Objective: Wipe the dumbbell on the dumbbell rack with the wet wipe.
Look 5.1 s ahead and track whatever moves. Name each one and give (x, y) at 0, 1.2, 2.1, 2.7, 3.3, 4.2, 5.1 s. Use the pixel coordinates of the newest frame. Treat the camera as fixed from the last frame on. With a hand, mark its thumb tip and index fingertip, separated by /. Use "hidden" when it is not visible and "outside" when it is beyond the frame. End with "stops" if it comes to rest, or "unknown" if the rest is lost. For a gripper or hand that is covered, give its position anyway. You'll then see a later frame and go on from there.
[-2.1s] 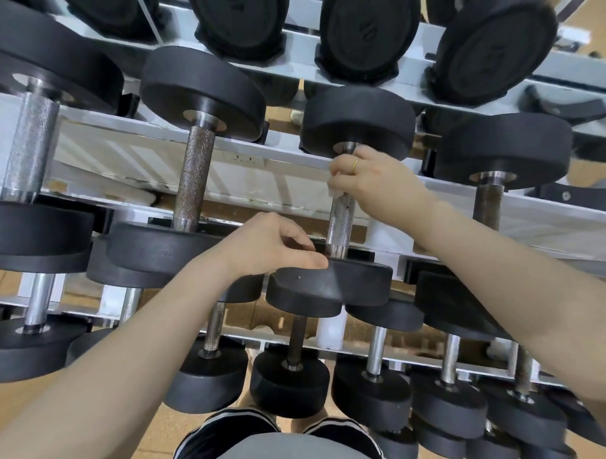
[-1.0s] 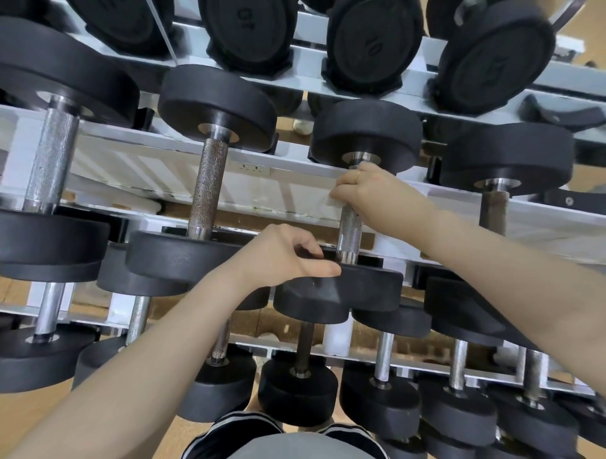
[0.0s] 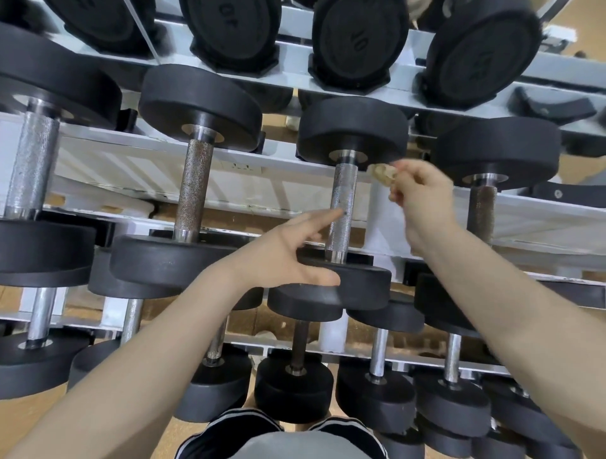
crumpled stained wet wipe: (383, 173) (355, 235) (365, 201) (368, 206) (317, 245) (393, 241) (578, 273)
left hand: (337, 279)/(350, 208) (348, 280)/(343, 218) (346, 276)/(335, 219) (345, 274)/(332, 219) (327, 278)/(309, 251) (366, 280)/(373, 220) (531, 306)/(504, 264)
right hand: (397, 180)/(386, 166) (349, 242)/(348, 241) (363, 207)/(359, 196) (364, 205)/(367, 209) (330, 233)/(314, 245) (401, 229)/(382, 229) (572, 258)/(585, 274)

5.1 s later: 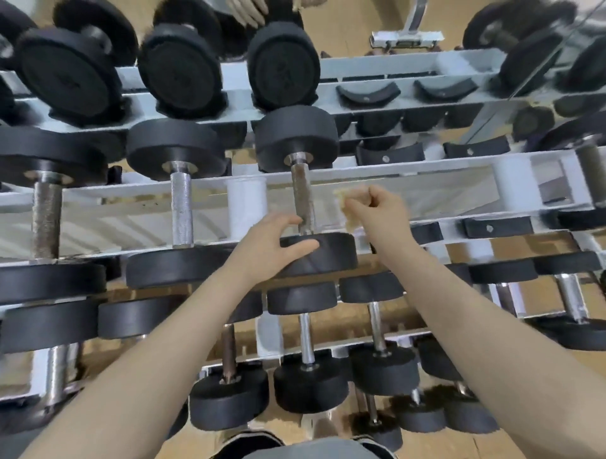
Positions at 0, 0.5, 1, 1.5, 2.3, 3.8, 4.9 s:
crumpled stained wet wipe: (348, 206) (296, 165) (299, 226) (299, 223) (322, 158) (295, 231) (326, 226)
left hand: (317, 241)/(306, 216) (321, 239)/(304, 226) (310, 244)/(300, 240) (304, 239)/(303, 239) (305, 237)/(303, 207) (302, 241)/(284, 244) (303, 242)/(296, 194)
right hand: (346, 197)/(348, 205) (314, 164)/(296, 166) (320, 220)/(305, 229) (315, 212)/(297, 226) (334, 163)/(320, 156) (306, 232)/(296, 245) (332, 233)/(316, 239)

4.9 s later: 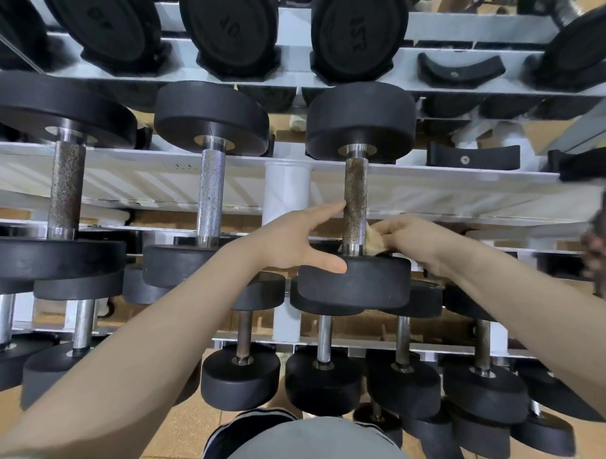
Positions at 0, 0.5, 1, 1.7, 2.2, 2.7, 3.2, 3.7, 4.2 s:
crumpled stained wet wipe: (374, 240) (340, 168) (377, 156) (332, 214) (374, 245) (370, 242) (361, 218) (351, 191) (380, 182)
left hand: (345, 265)/(345, 198) (343, 263)/(344, 198) (342, 265)/(339, 209) (344, 264)/(327, 253) (340, 263)/(329, 252) (341, 262)/(329, 251) (342, 261)/(330, 252) (344, 262)/(330, 256) (339, 265)/(337, 239)
right hand: (379, 250)/(359, 253) (366, 183)/(355, 169) (393, 160)/(370, 149) (355, 200)/(328, 205) (382, 245)/(365, 248) (376, 238)/(361, 236) (349, 190)/(336, 193) (358, 188)/(356, 184) (390, 173)/(382, 170)

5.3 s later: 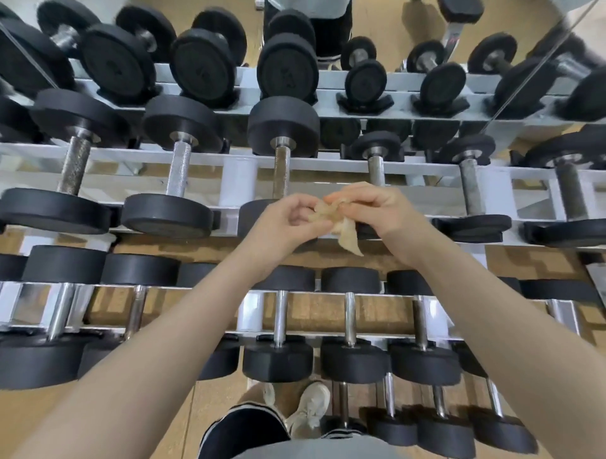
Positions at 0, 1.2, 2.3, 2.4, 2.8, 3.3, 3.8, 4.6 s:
crumpled stained wet wipe: (341, 222) (344, 278) (420, 188) (404, 162) (371, 175) (370, 162) (388, 174) (386, 171)
left hand: (331, 224)/(329, 211) (322, 273)/(324, 270) (390, 211)/(383, 190) (387, 214)/(381, 194) (384, 219)/(378, 216) (383, 219)/(380, 215) (384, 218)/(379, 215) (384, 204)/(372, 174)
right hand: (338, 207)/(324, 202) (389, 266)/(377, 271) (423, 184)/(426, 181) (420, 160)/(409, 156) (380, 175)/(371, 177) (370, 165)/(377, 166) (396, 180)/(388, 181) (382, 177)/(380, 168)

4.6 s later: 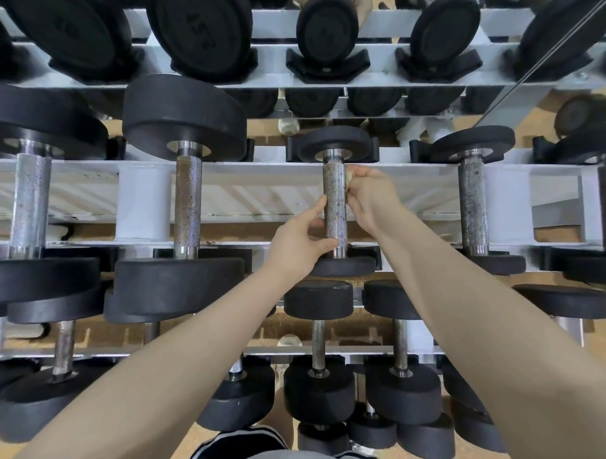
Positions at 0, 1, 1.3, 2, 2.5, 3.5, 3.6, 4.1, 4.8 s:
crumpled stained wet wipe: (348, 179) (353, 219) (331, 245) hidden hidden (351, 224) (353, 226) (334, 225) hidden
left hand: (340, 239)/(326, 189) (337, 243)/(327, 191) (334, 238)/(326, 193) (288, 204)/(297, 193) (291, 212)/(302, 195) (334, 221)/(327, 188) (336, 222)/(329, 189) (339, 220)/(326, 189) (292, 188)/(297, 180)
right hand: (344, 186)/(340, 176) (353, 225)/(352, 220) (334, 246)/(328, 244) (329, 236)/(326, 240) (328, 218)/(315, 226) (344, 216)/(329, 206) (347, 221)/(337, 214) (333, 234)/(332, 232) (327, 204)/(317, 204)

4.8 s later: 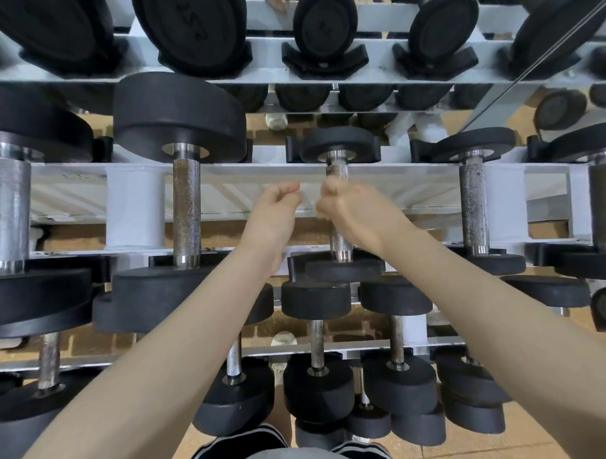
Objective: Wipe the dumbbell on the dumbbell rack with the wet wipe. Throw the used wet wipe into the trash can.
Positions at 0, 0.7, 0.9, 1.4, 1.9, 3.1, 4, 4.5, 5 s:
crumpled stained wet wipe: hidden hidden hidden hidden (354, 172) (353, 234) hidden hidden outside
left hand: (297, 191)/(300, 182) (338, 265)/(314, 261) (340, 263)/(317, 261) (340, 263)/(316, 263) (354, 264)/(328, 195) (353, 271)/(333, 203) (355, 268)/(306, 198) (359, 269)/(350, 211) outside/(448, 421)
right hand: (332, 207)/(320, 206) (331, 225)/(327, 231) (317, 225)/(311, 223) (331, 197)/(318, 195) (362, 179)/(356, 169) (354, 226)/(349, 219) (335, 189)/(321, 187) (371, 235)/(357, 237) (546, 449)/(511, 432)

